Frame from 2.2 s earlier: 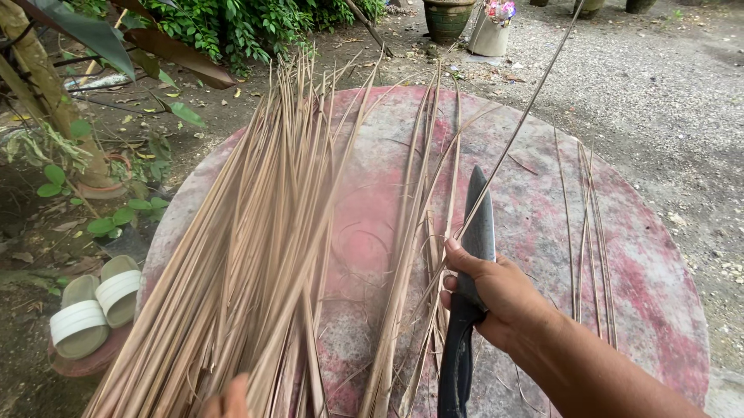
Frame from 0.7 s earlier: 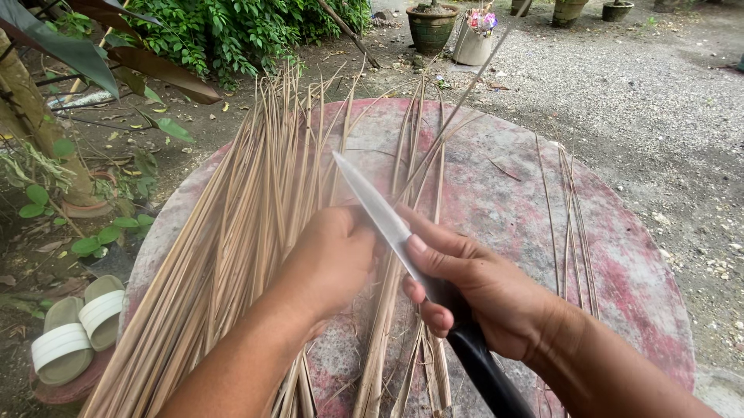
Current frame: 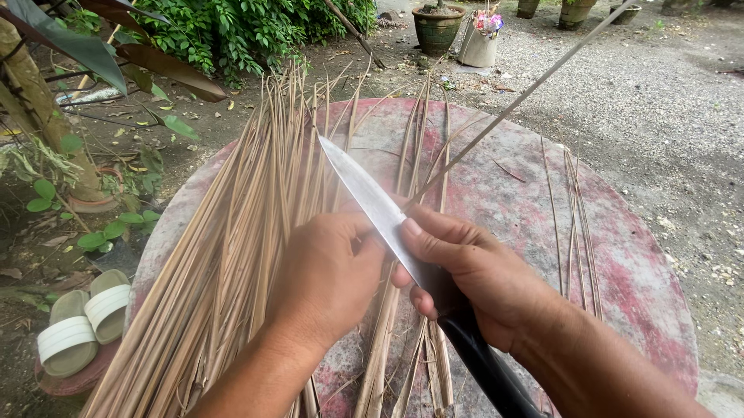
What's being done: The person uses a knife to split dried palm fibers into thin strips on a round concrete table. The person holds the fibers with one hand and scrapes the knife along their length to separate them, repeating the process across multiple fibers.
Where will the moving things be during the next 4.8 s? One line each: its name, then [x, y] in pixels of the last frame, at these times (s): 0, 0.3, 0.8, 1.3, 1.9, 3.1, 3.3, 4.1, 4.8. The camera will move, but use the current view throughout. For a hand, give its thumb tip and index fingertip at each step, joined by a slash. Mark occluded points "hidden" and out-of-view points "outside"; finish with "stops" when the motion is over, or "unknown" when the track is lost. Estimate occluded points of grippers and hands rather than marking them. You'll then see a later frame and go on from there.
black-handled knife: [428, 276] [426, 282] [460, 245] [404, 300] [452, 250] [431, 263] [448, 256] [408, 284] [414, 277]
thin palm leaf rib: [488, 130] [492, 133] [453, 179] [441, 126] [432, 160] [416, 163] [408, 190] [383, 176] [373, 190]
left hand: [390, 226]/[399, 234] [389, 240]/[390, 262] [356, 281]/[352, 304] [334, 247]/[339, 268] [319, 292]/[323, 302] [323, 280]/[332, 309] [308, 302]/[321, 315] [347, 224]/[360, 237] [313, 258]/[327, 278]
right hand: [411, 230]/[387, 209] [407, 232]/[378, 229] [443, 194]/[425, 195] [373, 263]/[347, 231] [427, 210]/[413, 192] [407, 225]/[398, 202] [422, 207]/[408, 190] [373, 244]/[354, 211] [380, 235]/[365, 212]

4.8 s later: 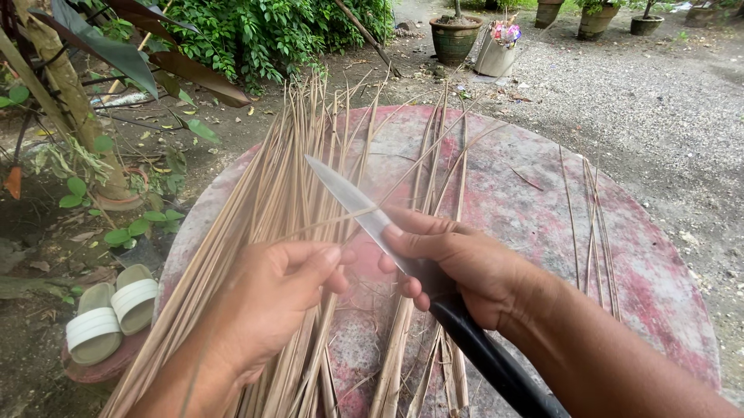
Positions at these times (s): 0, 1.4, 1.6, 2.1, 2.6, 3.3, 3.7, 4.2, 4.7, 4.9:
black-handled knife: [428, 279] [417, 279] [414, 293] [427, 277] [460, 259] [427, 275] [446, 275] [463, 274] [424, 304] [454, 270]
thin palm leaf rib: [389, 193] [382, 208] [374, 214] [381, 211] [395, 210] [382, 207] [389, 211] [395, 227] [367, 249] [374, 231]
left hand: [331, 257]/[343, 277] [367, 226]/[373, 240] [357, 228]/[362, 241] [329, 271]/[334, 284] [291, 309]/[301, 314] [370, 215]/[371, 221] [368, 237]/[368, 247] [358, 267]/[363, 276] [354, 257]/[353, 269] [336, 271]/[341, 278]
right hand: [396, 237]/[381, 214] [393, 237]/[377, 206] [384, 246]/[367, 221] [394, 238]/[383, 214] [431, 209]/[423, 191] [403, 234]/[394, 200] [420, 230]/[410, 204] [442, 229]/[436, 212] [392, 269]/[374, 241] [423, 230]/[410, 207]

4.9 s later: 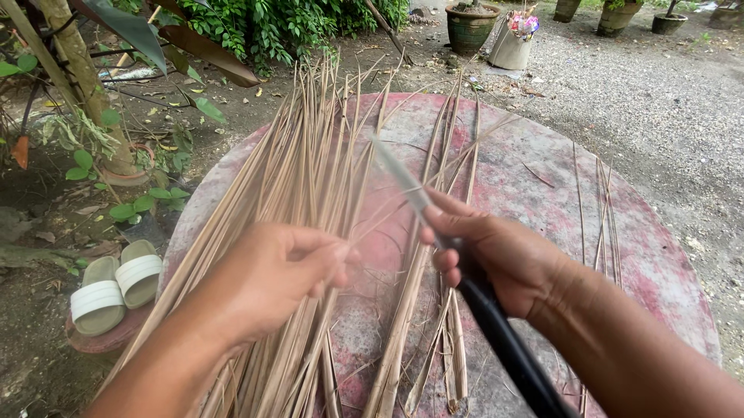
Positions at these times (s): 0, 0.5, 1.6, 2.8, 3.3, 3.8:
black-handled knife: [463, 261] [429, 271] [506, 234] [491, 234] [507, 222] [498, 221]
thin palm leaf rib: [384, 217] [341, 204] [362, 239] [368, 231] [320, 247] [314, 257]
left hand: [344, 255]/[348, 262] [352, 232]/[351, 252] [323, 273]/[326, 280] [351, 257]/[348, 272] [264, 284]/[266, 291] [246, 294]/[247, 301]
right hand: [434, 218]/[421, 195] [399, 232]/[386, 204] [487, 178]/[476, 164] [470, 187]/[462, 171] [488, 169]/[480, 153] [481, 171]/[476, 158]

